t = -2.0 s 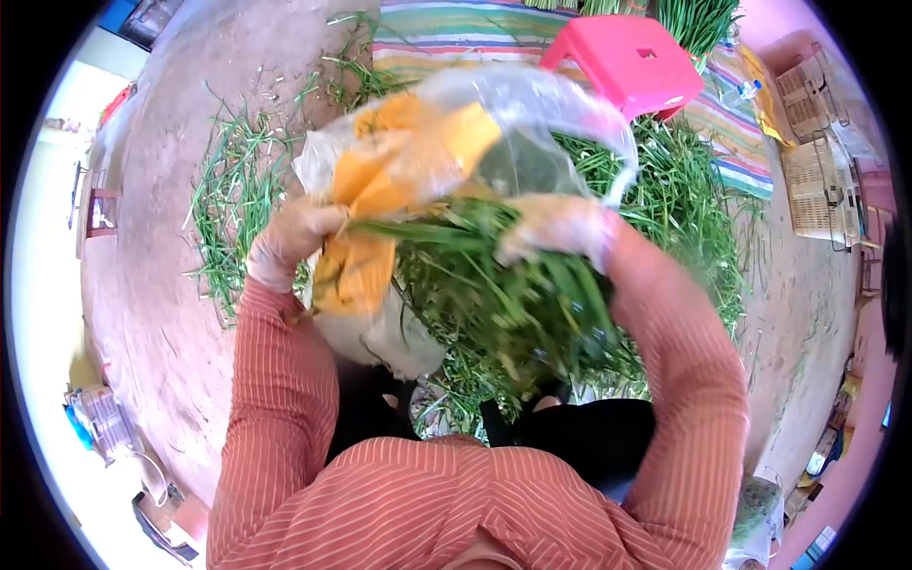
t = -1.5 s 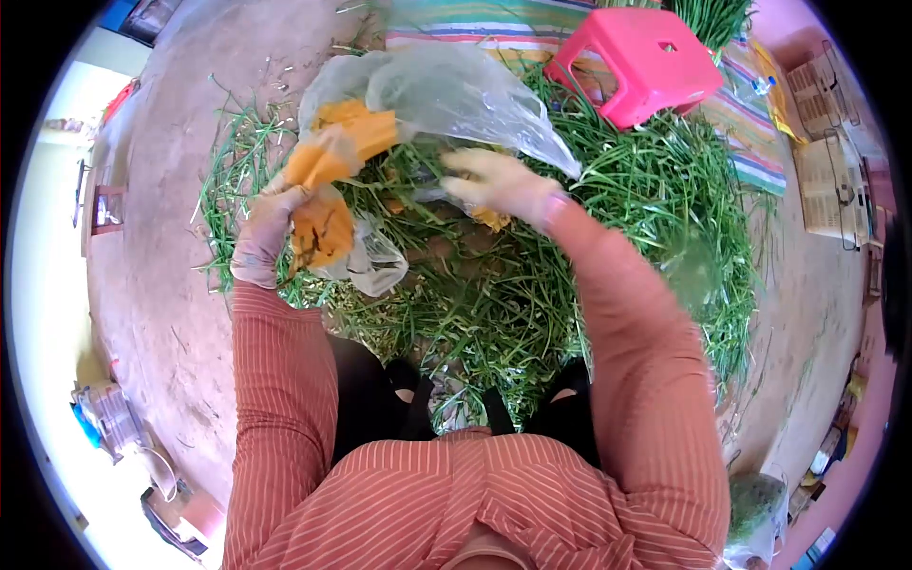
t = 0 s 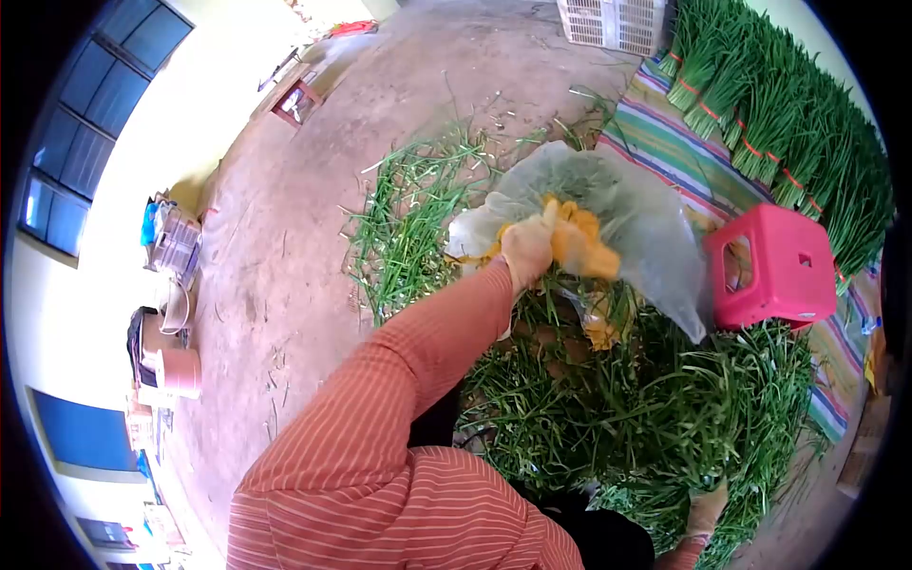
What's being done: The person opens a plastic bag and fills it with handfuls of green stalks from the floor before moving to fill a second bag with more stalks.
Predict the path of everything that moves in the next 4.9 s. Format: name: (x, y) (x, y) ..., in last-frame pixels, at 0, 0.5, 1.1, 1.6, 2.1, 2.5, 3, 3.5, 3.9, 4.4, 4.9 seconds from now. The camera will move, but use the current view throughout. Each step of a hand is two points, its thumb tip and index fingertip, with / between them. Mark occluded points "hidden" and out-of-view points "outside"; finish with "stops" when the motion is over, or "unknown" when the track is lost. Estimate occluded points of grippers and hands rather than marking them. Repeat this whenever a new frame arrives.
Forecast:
clear plastic bag with yellow tape: (584, 235) (582, 225) (548, 192) (510, 220) (512, 229) (517, 227) (537, 255) (573, 254) (579, 267) stops
handful of green stalks: (691, 442) (693, 450) (584, 248) (490, 227) (490, 227) hidden hidden hidden hidden hidden hidden
left hand: (543, 236)/(552, 206) (533, 156)/(541, 153) (464, 185)/(489, 177) (417, 158)/(424, 148) (424, 192)/(406, 168) (409, 266)/(420, 260) (407, 306)/(408, 299) (518, 222)/(528, 201) (646, 255)/(692, 211) (676, 403)/(695, 364) (700, 439)/(691, 406)
right hand: (693, 477)/(714, 460) (703, 511)/(726, 486) (633, 175)/(610, 175) (534, 264)/(553, 247) (612, 296)/(654, 272) (673, 221)/(676, 217) (713, 222)/(718, 230) (708, 252)/(711, 260) (764, 442)/(780, 442) (696, 562)/(683, 558) (691, 512)/(705, 494)

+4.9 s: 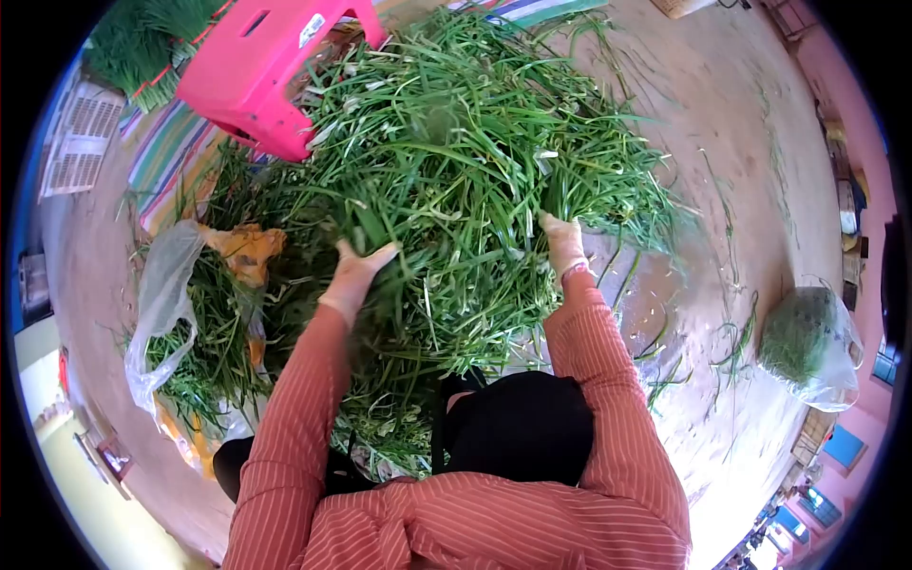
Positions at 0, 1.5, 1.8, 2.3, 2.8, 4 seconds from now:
clear plastic bag with yellow tape: (192, 321) (192, 321) (192, 321) (192, 321) (192, 321) (140, 393)
handful of green stalks: (463, 235) (380, 224) (370, 241) (360, 242) (344, 317) (196, 419)
left hand: (396, 244)/(365, 232) (430, 321)/(412, 273) (385, 339)/(386, 294) (363, 422)/(350, 366) (145, 391)/(128, 360) (115, 467)/(115, 450)
right hand: (554, 234)/(538, 208) (377, 282)/(441, 205) (391, 267)/(415, 204) (362, 291)/(415, 207) (386, 283)/(402, 257) (126, 363)/(131, 341)

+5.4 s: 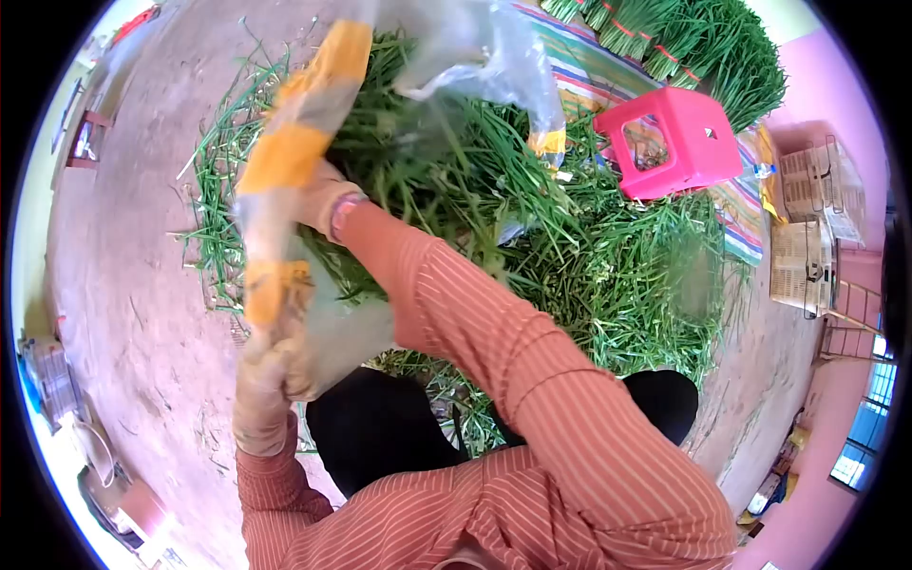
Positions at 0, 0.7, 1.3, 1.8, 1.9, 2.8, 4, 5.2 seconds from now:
clear plastic bag with yellow tape: (392, 150) (382, 181) (426, 174) (490, 342) (495, 345) (393, 559) (397, 550) (397, 550)
left hand: (291, 335)/(302, 331) (338, 339)/(335, 317) (276, 414)/(290, 388) (364, 560)/(359, 554) (389, 546)/(387, 541) outside unknown
right hand: (268, 192)/(256, 175) (431, 131)/(409, 103) unknown

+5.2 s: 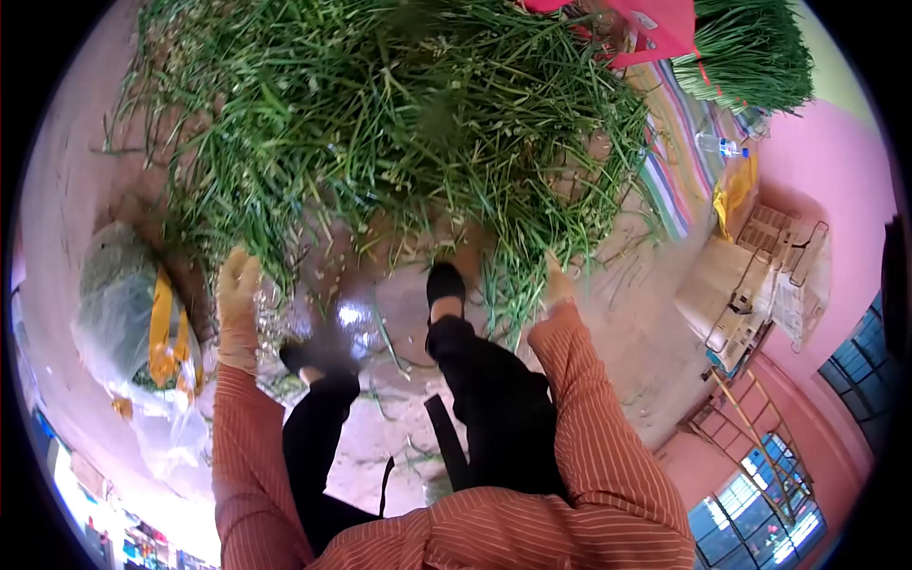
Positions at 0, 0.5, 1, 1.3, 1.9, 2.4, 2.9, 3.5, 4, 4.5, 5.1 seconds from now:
clear plastic bag with yellow tape: (135, 335) (135, 335) (135, 335) (135, 335) (135, 335) (135, 335) (135, 335) (145, 335) (157, 324) (168, 276) (158, 314)
handful of green stalks: (399, 157) (399, 157) (342, 136) (255, 190) (291, 166) (260, 208) (225, 265) (222, 241) (200, 212) (137, 265) (120, 502)
left hand: (256, 263)/(251, 248) (226, 189)/(217, 181) (285, 152)/(272, 158) (258, 231)/(238, 217) (336, 222)/(289, 183) (312, 230)/(290, 199) (136, 392)/(112, 439) (108, 317)/(98, 319) (170, 352)/(124, 327) (183, 440)/(171, 474) (160, 477)/(163, 467)
right hand: (543, 270)/(544, 252) (582, 132)/(590, 152) (372, 112)/(399, 103) (299, 218)/(304, 195) (355, 189)/(351, 193) (320, 194)/(316, 199) (274, 189)/(275, 209) (285, 147)/(283, 156) (296, 134)/(294, 139) (226, 175)/(229, 154) (111, 480)/(106, 450)

